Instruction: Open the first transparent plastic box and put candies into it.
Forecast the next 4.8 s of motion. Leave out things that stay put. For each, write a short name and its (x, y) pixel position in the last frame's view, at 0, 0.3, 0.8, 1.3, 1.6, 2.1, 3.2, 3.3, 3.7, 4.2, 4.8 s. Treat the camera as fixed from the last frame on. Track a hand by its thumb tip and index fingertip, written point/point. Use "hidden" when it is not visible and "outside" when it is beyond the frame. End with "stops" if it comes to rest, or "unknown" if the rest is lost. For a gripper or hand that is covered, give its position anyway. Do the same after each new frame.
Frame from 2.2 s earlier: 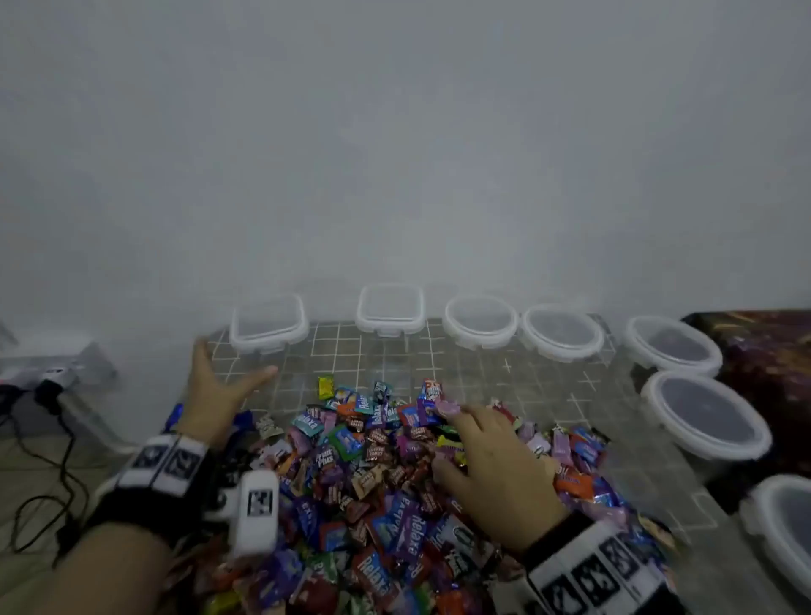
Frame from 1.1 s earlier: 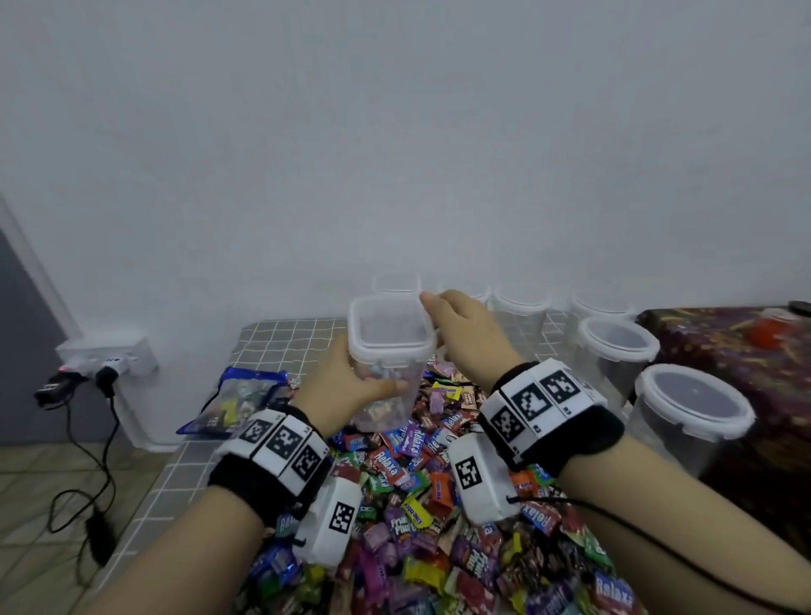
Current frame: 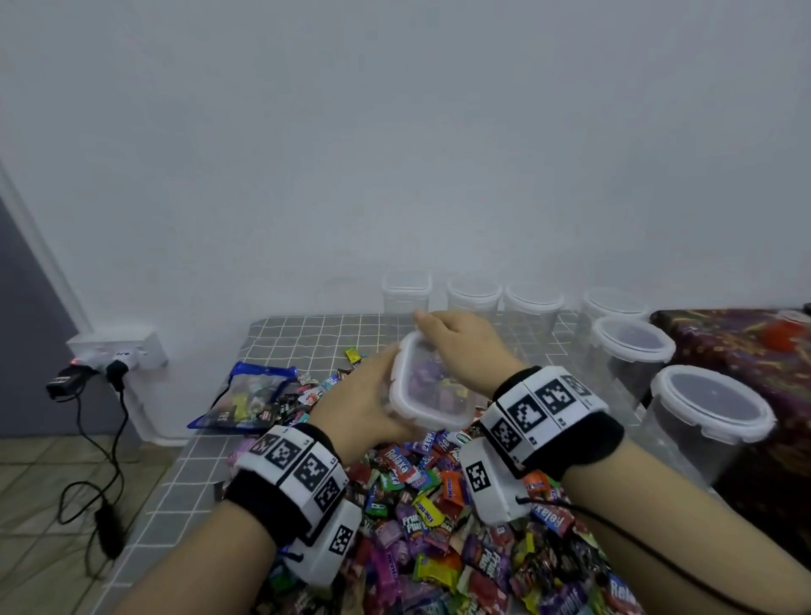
clear square plastic box: (418, 388) (424, 399) (391, 358) (388, 358) (372, 360) (369, 366) (139, 363) (130, 364) (129, 354) (354, 443) (417, 551)
white-rimmed square lid: (433, 384) (441, 398) (400, 340) (395, 339) (397, 356) hidden (149, 491) (139, 494) (163, 523) (198, 541) (198, 541)
left hand: (441, 437)/(432, 351) (441, 439)/(435, 355) (414, 386)/(364, 324) (405, 382)/(353, 328) (388, 390)/(361, 324) (393, 411)/(381, 351) (165, 375)/(105, 329) (158, 373)/(97, 330) (155, 370)/(98, 313) (362, 436)/(335, 368) (426, 594)/(395, 477)
right hand: (414, 306)/(422, 349) (423, 321)/(437, 347) (433, 334)/(425, 374) (422, 348)/(415, 376) (424, 357)/(399, 319) (408, 375)/(382, 347) (188, 489)/(180, 469) (180, 504)/(173, 489) (185, 519)/(193, 503) (357, 440)/(361, 391) (424, 569)/(417, 481)

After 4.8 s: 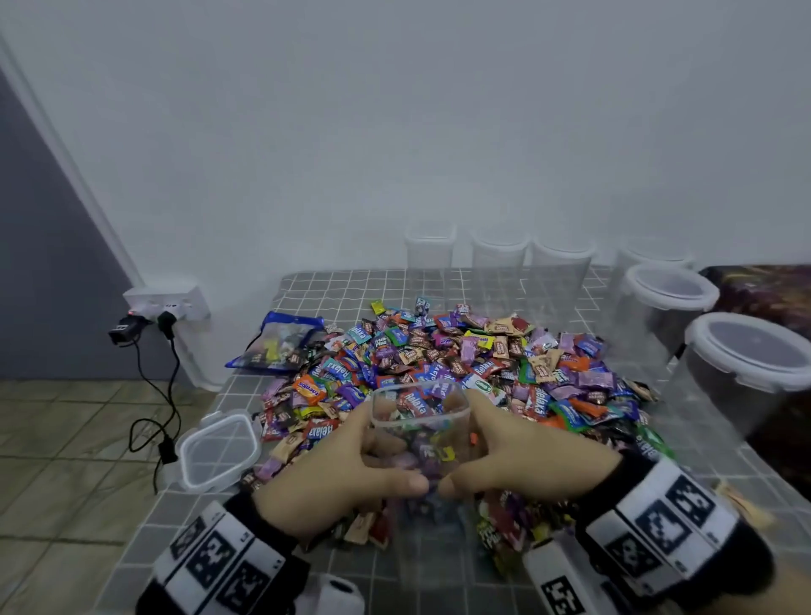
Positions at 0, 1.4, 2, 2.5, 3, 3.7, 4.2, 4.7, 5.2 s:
clear square plastic box: (426, 476) (428, 455) (428, 455) (428, 455) (428, 455) (428, 455) (429, 452) (430, 435) (434, 425)
handful of candies with blue wrapper: hidden hidden hidden (468, 353) (432, 309) (416, 494) (416, 494) (416, 494) hidden
handful of candies with orange wrapper: hidden hidden hidden (379, 362) (390, 331) (390, 329) (407, 324) (440, 373) (436, 416)
left hand: (430, 508)/(409, 411) (406, 425)/(411, 379) (382, 393)/(370, 408) (380, 366)/(378, 371) (393, 325)/(391, 332) (388, 322)/(389, 327) (404, 317)/(406, 319) (447, 367)/(445, 367) (455, 360)/(467, 339)
right hand: (430, 489)/(429, 414) (446, 441)/(435, 373) (452, 407)/(443, 392) (466, 374)/(478, 370) (429, 332)/(441, 327) (419, 408)/(418, 389) (423, 465)/(444, 338) (420, 444)/(447, 347) (420, 432)/(448, 339)

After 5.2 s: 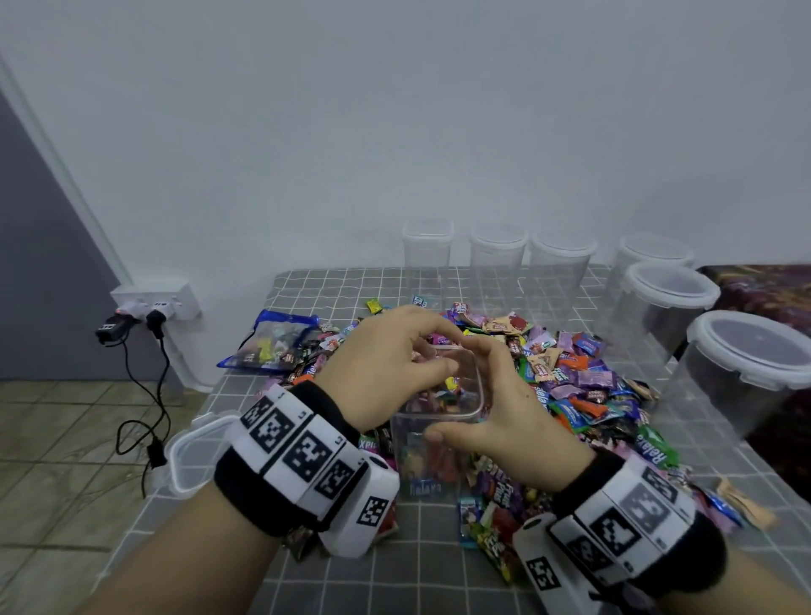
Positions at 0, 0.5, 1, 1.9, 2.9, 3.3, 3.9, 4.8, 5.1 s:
handful of candies with orange wrapper: (436, 417) (432, 462) (432, 462) (432, 462) (432, 462) (432, 462) hidden hidden hidden
handful of candies with purple wrapper: hidden hidden hidden hidden (474, 292) (448, 316) hidden hidden hidden
handful of candies with dark blue wrapper: hidden hidden hidden hidden (365, 332) (374, 317) (391, 321) hidden hidden
left hand: (457, 359)/(469, 338) (377, 330)/(395, 315) (394, 436)/(380, 357) (367, 399)/(362, 391) (356, 329)/(373, 332) (367, 312)/(386, 314) (385, 316)/(407, 316) (438, 360)/(468, 320) (373, 337)/(378, 292)
right hand: (421, 433)/(449, 337) (470, 454)/(447, 337) (464, 437)/(445, 350) (466, 406)/(458, 390) (474, 297)/(479, 299) (454, 329)/(456, 330) (438, 377)/(437, 337) (429, 430)/(449, 332) (448, 465)/(448, 350)

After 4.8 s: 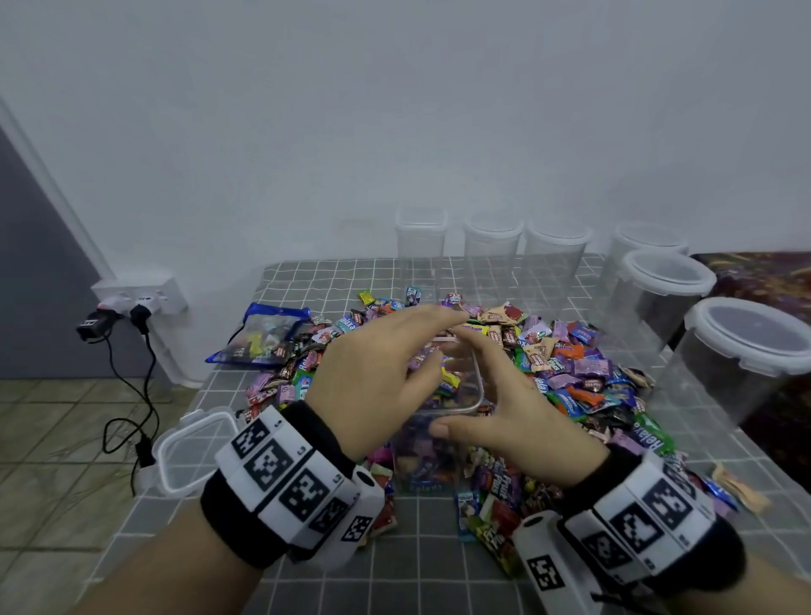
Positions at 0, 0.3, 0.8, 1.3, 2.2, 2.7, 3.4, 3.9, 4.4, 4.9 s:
handful of mixed candies: hidden hidden hidden hidden (491, 409) (506, 325) (429, 364) hidden hidden hidden
handful of candies with blue and orange wrappers: hidden hidden hidden hidden (363, 392) (373, 327) (389, 308) (417, 309) (430, 348) hidden
left hand: (437, 351)/(467, 310) (369, 329)/(373, 282) (368, 521)/(379, 400) (372, 510)/(386, 403) (367, 396)/(359, 396) (372, 328)/(365, 337) (392, 314)/(392, 311) (434, 314)/(441, 311) (462, 356)/(469, 317) (364, 458)/(357, 475)
right hand: (428, 423)/(447, 323) (448, 458)/(446, 341) (489, 534)/(463, 406) (493, 533)/(455, 420) (489, 411)/(461, 398) (488, 329)/(473, 315) (420, 367)/(401, 350) (424, 420)/(448, 318) (427, 421)/(444, 317) (600, 502)/(619, 511)

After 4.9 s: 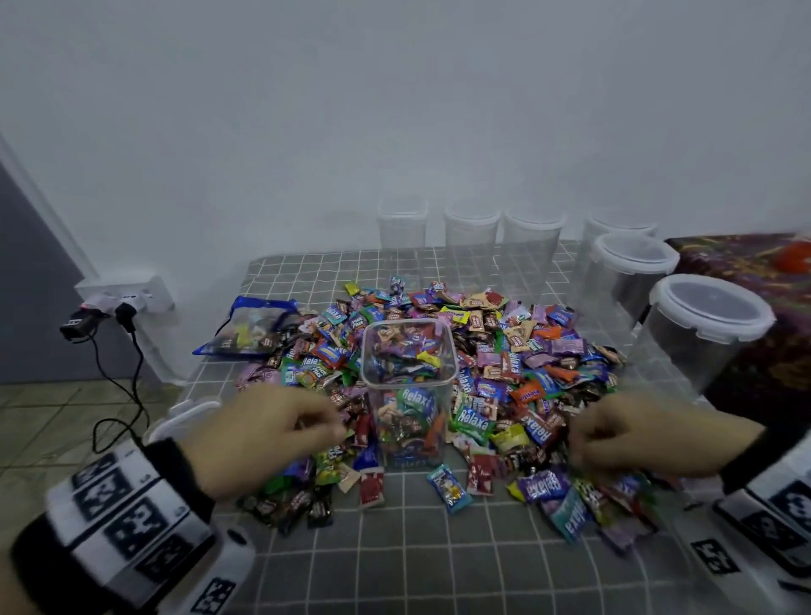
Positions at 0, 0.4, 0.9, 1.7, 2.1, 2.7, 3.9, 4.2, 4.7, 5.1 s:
left hand: (348, 434)/(341, 449) (357, 530)/(359, 539) (357, 435)/(369, 433) (324, 474)/(303, 493) (350, 444)/(335, 457) (357, 477)/(341, 493) (350, 420)/(350, 434) (354, 367)/(355, 361) (373, 418)/(373, 348) (367, 407)/(368, 391)
right hand: (571, 466)/(588, 474) (599, 529)/(590, 552) (483, 419)/(486, 427) (598, 480)/(629, 472) (511, 435)/(530, 425) (554, 472)/(561, 480) (477, 419)/(448, 407) (467, 359)/(460, 350) (459, 415)/(446, 343) (462, 409)/(443, 365)

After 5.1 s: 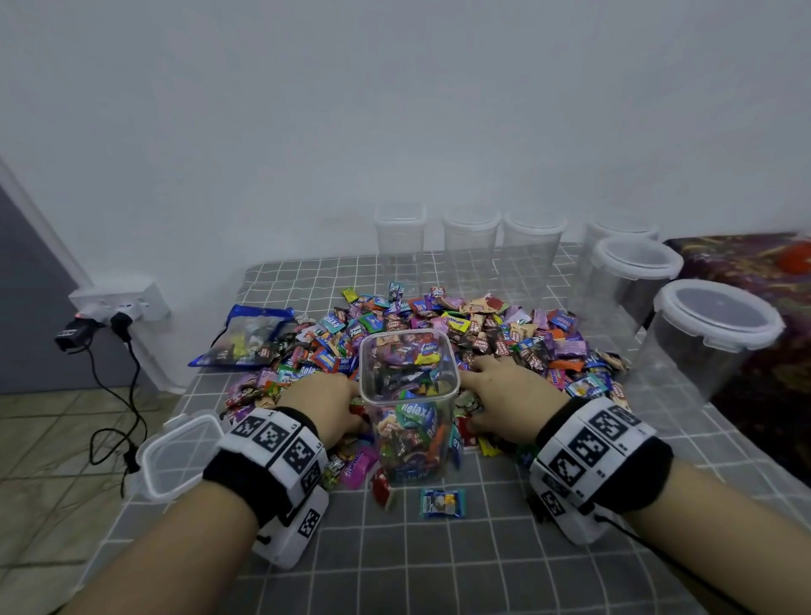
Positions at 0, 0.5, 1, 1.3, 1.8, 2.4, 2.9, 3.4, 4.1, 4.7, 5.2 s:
handful of mixed candies: hidden (468, 380) (479, 322) (438, 316) hidden hidden hidden hidden hidden hidden hidden
handful of candies with red, green and pink wrappers: hidden (354, 386) (340, 347) (338, 310) (339, 293) (399, 317) (409, 335) hidden hidden hidden hidden
left hand: (367, 419)/(368, 402) (354, 384)/(348, 391) (354, 346)/(344, 348) (356, 309)/(349, 297) (365, 294)/(362, 287) (423, 329)/(419, 309) (425, 334)/(430, 309) (360, 316)/(367, 299) (353, 434)/(343, 381) (333, 393)/(332, 390) (341, 358)/(338, 353)
right hand: (464, 420)/(444, 374) (471, 383)/(456, 376) (472, 326)/(474, 330) (418, 324)/(427, 321) (390, 376)/(408, 293) (398, 413)/(416, 331) (399, 415)/(413, 336) (426, 448)/(434, 333) (469, 430)/(473, 348) (483, 386)/(475, 367) (494, 351)/(489, 357)

